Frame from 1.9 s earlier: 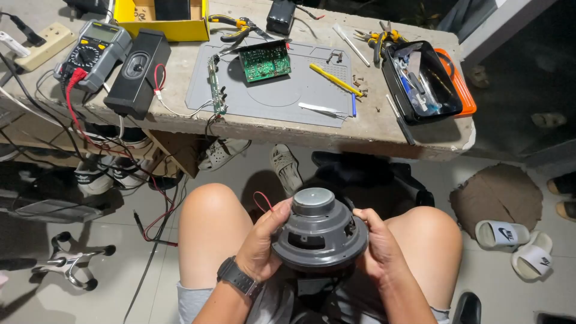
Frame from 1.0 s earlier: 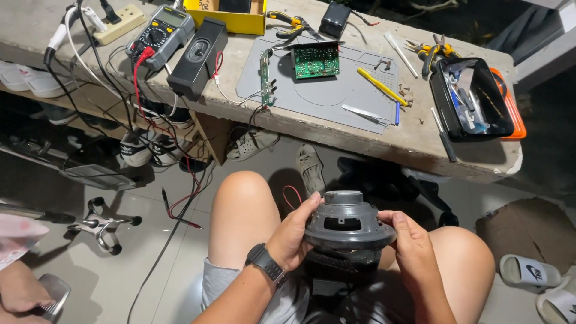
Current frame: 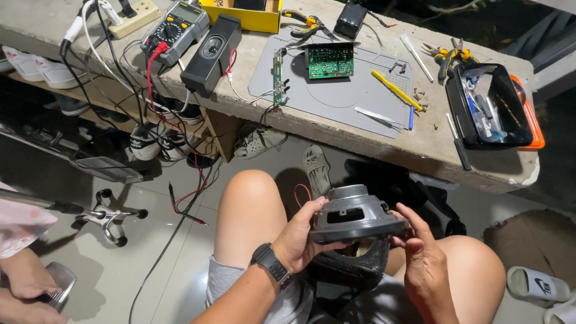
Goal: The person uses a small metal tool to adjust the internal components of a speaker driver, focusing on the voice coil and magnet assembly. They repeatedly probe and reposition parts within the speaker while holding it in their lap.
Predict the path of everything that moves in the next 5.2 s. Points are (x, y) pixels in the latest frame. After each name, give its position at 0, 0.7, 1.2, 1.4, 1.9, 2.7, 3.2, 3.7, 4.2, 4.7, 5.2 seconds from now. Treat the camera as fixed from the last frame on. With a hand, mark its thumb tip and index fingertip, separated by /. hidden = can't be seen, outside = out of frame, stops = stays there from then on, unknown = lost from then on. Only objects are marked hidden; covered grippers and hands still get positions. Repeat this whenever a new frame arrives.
gray speaker driver with red wire: (356, 218) (371, 220) (377, 226) (379, 229) (383, 238) (369, 236) (360, 226) (355, 216) (350, 223) (356, 232) (354, 233)
metal tweezers: (378, 118) (378, 118) (378, 118) (378, 118) (378, 118) (378, 118) (378, 118) (373, 113) (423, 175) (418, 221) (416, 226)
left hand: (324, 198)/(347, 202) (333, 205)/(347, 213) (340, 219)/(349, 211) (346, 228)/(347, 213) (351, 232)/(350, 210) (352, 245)/(358, 209) (346, 238)/(344, 192) (350, 239)/(337, 185) (349, 227)/(334, 205) (357, 236)/(348, 217) (357, 234)/(346, 218)
right hand: (415, 240)/(400, 206) (424, 223)/(384, 218) (423, 227)/(383, 213) (425, 226)/(380, 214) (434, 232)/(389, 216) (400, 221)/(345, 223) (420, 178)/(413, 171) (382, 121)/(376, 112) (426, 181)/(426, 162) (410, 226)/(420, 217) (406, 228)/(417, 224)

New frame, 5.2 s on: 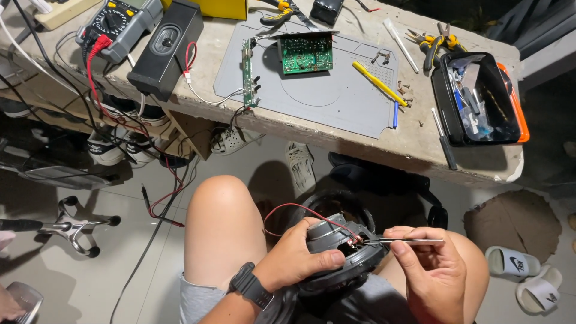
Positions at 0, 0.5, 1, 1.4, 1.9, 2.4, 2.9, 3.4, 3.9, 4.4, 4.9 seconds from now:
gray speaker driver with red wire: (339, 250) (340, 251) (341, 253) (340, 253) (341, 254) (343, 255) (349, 260) (350, 256) (351, 258) (351, 262) (349, 267)
metal tweezers: (405, 241) (402, 244) (402, 245) (401, 243) (400, 245) (403, 249) (419, 278) (409, 297) (409, 288) (397, 284) (429, 287)
left hand: (343, 256)/(331, 230) (343, 259)/(331, 230) (345, 263)/(332, 233) (344, 261)/(330, 234) (344, 263)/(331, 235) (345, 272)/(334, 231) (336, 288)/(341, 223) (340, 293)/(342, 213) (342, 294)/(342, 216) (343, 297)/(344, 220) (336, 287)/(346, 231)
right hand: (395, 243)/(406, 239) (390, 246)/(402, 244) (394, 248)/(405, 242) (393, 247)/(404, 240) (393, 247)/(403, 241) (397, 251)/(404, 244) (406, 280)/(420, 272) (392, 293)/(408, 288) (392, 286)/(396, 280) (386, 284)/(392, 282) (414, 291)/(425, 283)

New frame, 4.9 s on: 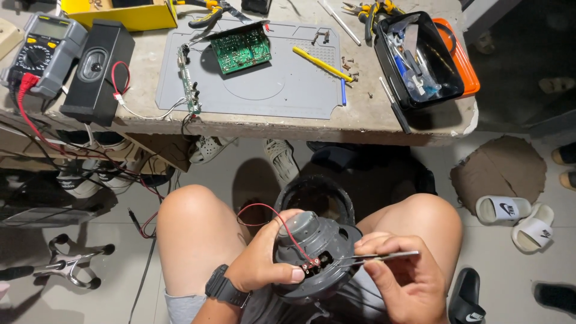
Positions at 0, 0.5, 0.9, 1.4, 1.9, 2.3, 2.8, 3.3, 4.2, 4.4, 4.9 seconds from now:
gray speaker driver with red wire: (314, 252) (310, 258) (310, 258) (312, 272) (315, 275) (316, 276) (314, 278) (316, 281) (318, 275) (320, 256) (301, 219)
metal tweezers: (383, 257) (357, 266) (355, 264) (353, 260) (357, 258) (361, 264) (352, 274) (344, 264) (361, 266) (391, 255) (392, 249)
left hand: (301, 274)/(309, 217) (297, 276)/(313, 224) (298, 276)/(310, 222) (300, 289)/(317, 234) (300, 292)/(320, 242) (301, 290)/(320, 241) (301, 293)/(319, 244) (305, 295)/(320, 250) (308, 289)/(320, 240) (308, 281)/(311, 216) (327, 260)/(260, 197)
right hand: (370, 263)/(379, 253) (345, 271)/(353, 260) (343, 269)/(350, 259) (347, 268)/(351, 261) (351, 266)/(354, 257) (356, 275)/(359, 265) (344, 283)/(346, 275) (339, 276)/(335, 276) (358, 275)/(360, 265) (384, 265)/(391, 253) (381, 252)/(397, 254)

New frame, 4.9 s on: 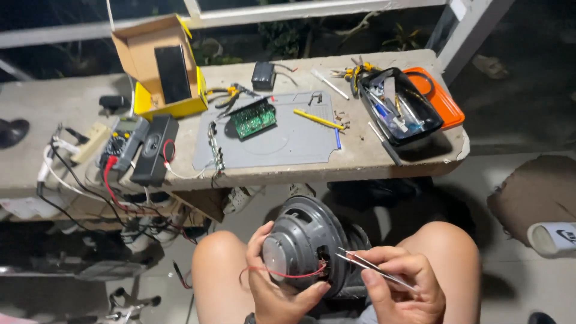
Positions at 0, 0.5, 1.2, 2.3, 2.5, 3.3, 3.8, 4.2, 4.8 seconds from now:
gray speaker driver with red wire: (301, 249) (294, 228) (296, 206) (328, 203) (334, 168) (266, 142) (273, 134) (267, 145) (263, 123)
metal tweezers: (376, 269) (372, 263) (380, 201) (358, 244) (362, 209) (299, 123) (291, 140) (333, 103) (312, 134)
left hand: (325, 284)/(268, 234) (335, 256)/(261, 238) (321, 222)/(258, 210) (353, 228)/(292, 201) (362, 197)/(298, 172) (274, 154)/(234, 131) (273, 143)/(251, 118) (273, 154)/(238, 132) (300, 132)/(242, 137)
right hand: (368, 272)/(380, 273) (359, 262)/(376, 262) (379, 203)/(387, 201) (364, 243)/(355, 247) (362, 208)/(355, 210) (305, 128)/(298, 124) (294, 143)/(295, 140) (339, 99)/(335, 100) (307, 135)/(316, 134)

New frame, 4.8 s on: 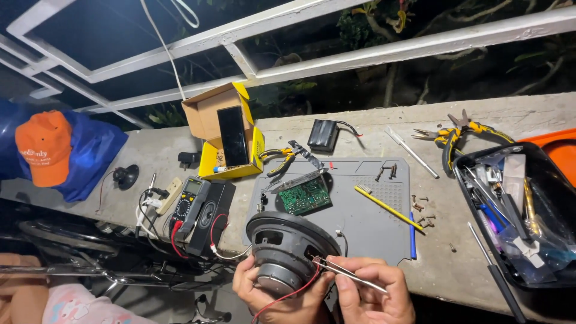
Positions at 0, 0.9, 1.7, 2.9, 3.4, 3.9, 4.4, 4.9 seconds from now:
gray speaker driver with red wire: (288, 252) (294, 249) (291, 252) (297, 209) (298, 220) (296, 224) (300, 240) (317, 249)
metal tweezers: (351, 275) (350, 262) (349, 258) (404, 89) (421, 71) (423, 75) (435, 68) (440, 64)
small brown scrap of debris: hidden hidden hidden (371, 86) (395, 81) (399, 85) (404, 79) (404, 74)
left hand: (332, 273)/(262, 267) (336, 260)/(271, 272) (339, 258)/(267, 278) (341, 225)/(264, 233) (271, 238)/(264, 236) (283, 240)/(261, 238) (291, 264)/(266, 247) (351, 285)/(278, 250)
right hand: (343, 276)/(357, 277) (338, 262)/(351, 263) (337, 261)/(352, 258) (396, 85)/(407, 87) (414, 73)/(421, 67) (413, 75)/(421, 73) (429, 64)/(434, 65) (433, 57)/(442, 58)

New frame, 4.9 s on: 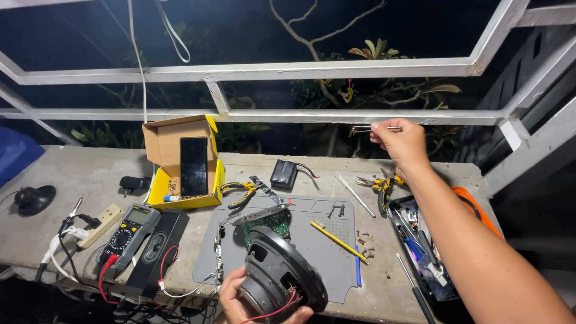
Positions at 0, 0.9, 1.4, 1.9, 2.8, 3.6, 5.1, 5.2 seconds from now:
metal tweezers: (376, 130) (379, 113) (378, 108) (376, 96) (369, 137) (352, 156) hidden hidden
small brown scrap of debris: (352, 132) (351, 117) (352, 112) (351, 101) (350, 141) hidden hidden hidden
left hand: (311, 307)/(243, 277) (315, 318)/(258, 276) (313, 320)/(258, 276) (312, 320)/(258, 274) (313, 323)/(254, 277) (311, 323)/(256, 278) stops
right hand: (372, 124)/(378, 126) (372, 109)/(376, 111) (372, 104)/(377, 106) (370, 91)/(376, 94) (366, 136)/(371, 135) (355, 159)/(355, 155) (364, 159)/(355, 161) (365, 161)/(356, 163)

